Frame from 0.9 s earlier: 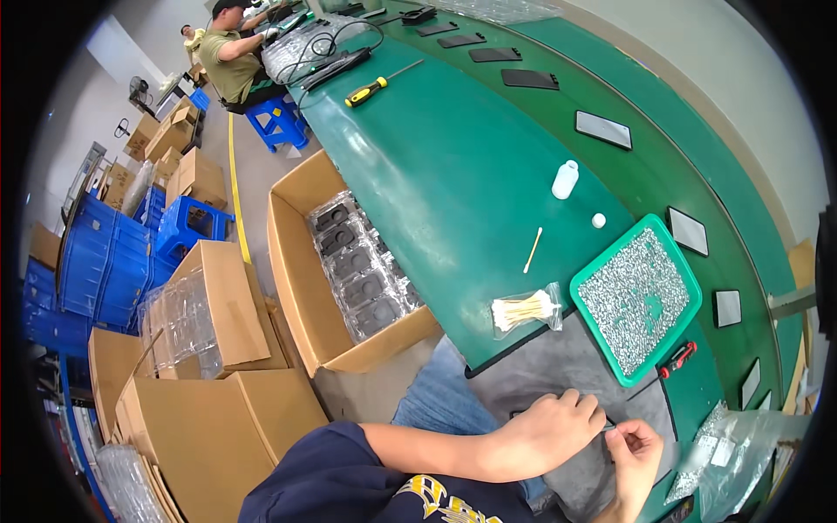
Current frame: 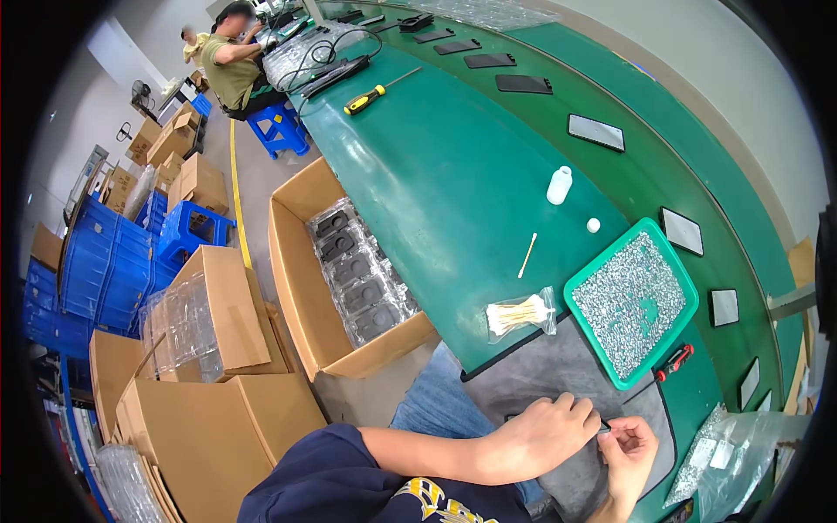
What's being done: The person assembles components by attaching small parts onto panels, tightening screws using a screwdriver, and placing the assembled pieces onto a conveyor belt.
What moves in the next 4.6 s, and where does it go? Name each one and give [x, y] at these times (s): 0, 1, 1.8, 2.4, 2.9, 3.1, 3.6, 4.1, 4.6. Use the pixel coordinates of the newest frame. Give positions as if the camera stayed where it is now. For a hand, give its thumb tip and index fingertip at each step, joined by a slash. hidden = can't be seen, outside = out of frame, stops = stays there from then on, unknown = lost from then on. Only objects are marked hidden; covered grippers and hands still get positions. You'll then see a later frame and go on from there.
red and black screwdriver: [662, 374] [659, 367] [692, 407] [651, 414] [651, 424] [646, 434] [610, 459] [595, 456] [635, 451]
left hand: [566, 430]/[580, 417] [558, 404]/[567, 400] [560, 402]/[568, 399] [563, 407]/[566, 404] [557, 412]/[572, 403] stops
right hand: [597, 440]/[609, 428] [658, 364]/[673, 349] [762, 377]/[741, 385] [732, 398]/[689, 446] [724, 428]/[679, 464] [714, 455]/[669, 482] [632, 522]/outside outside/[564, 522] [689, 489]/[644, 505]

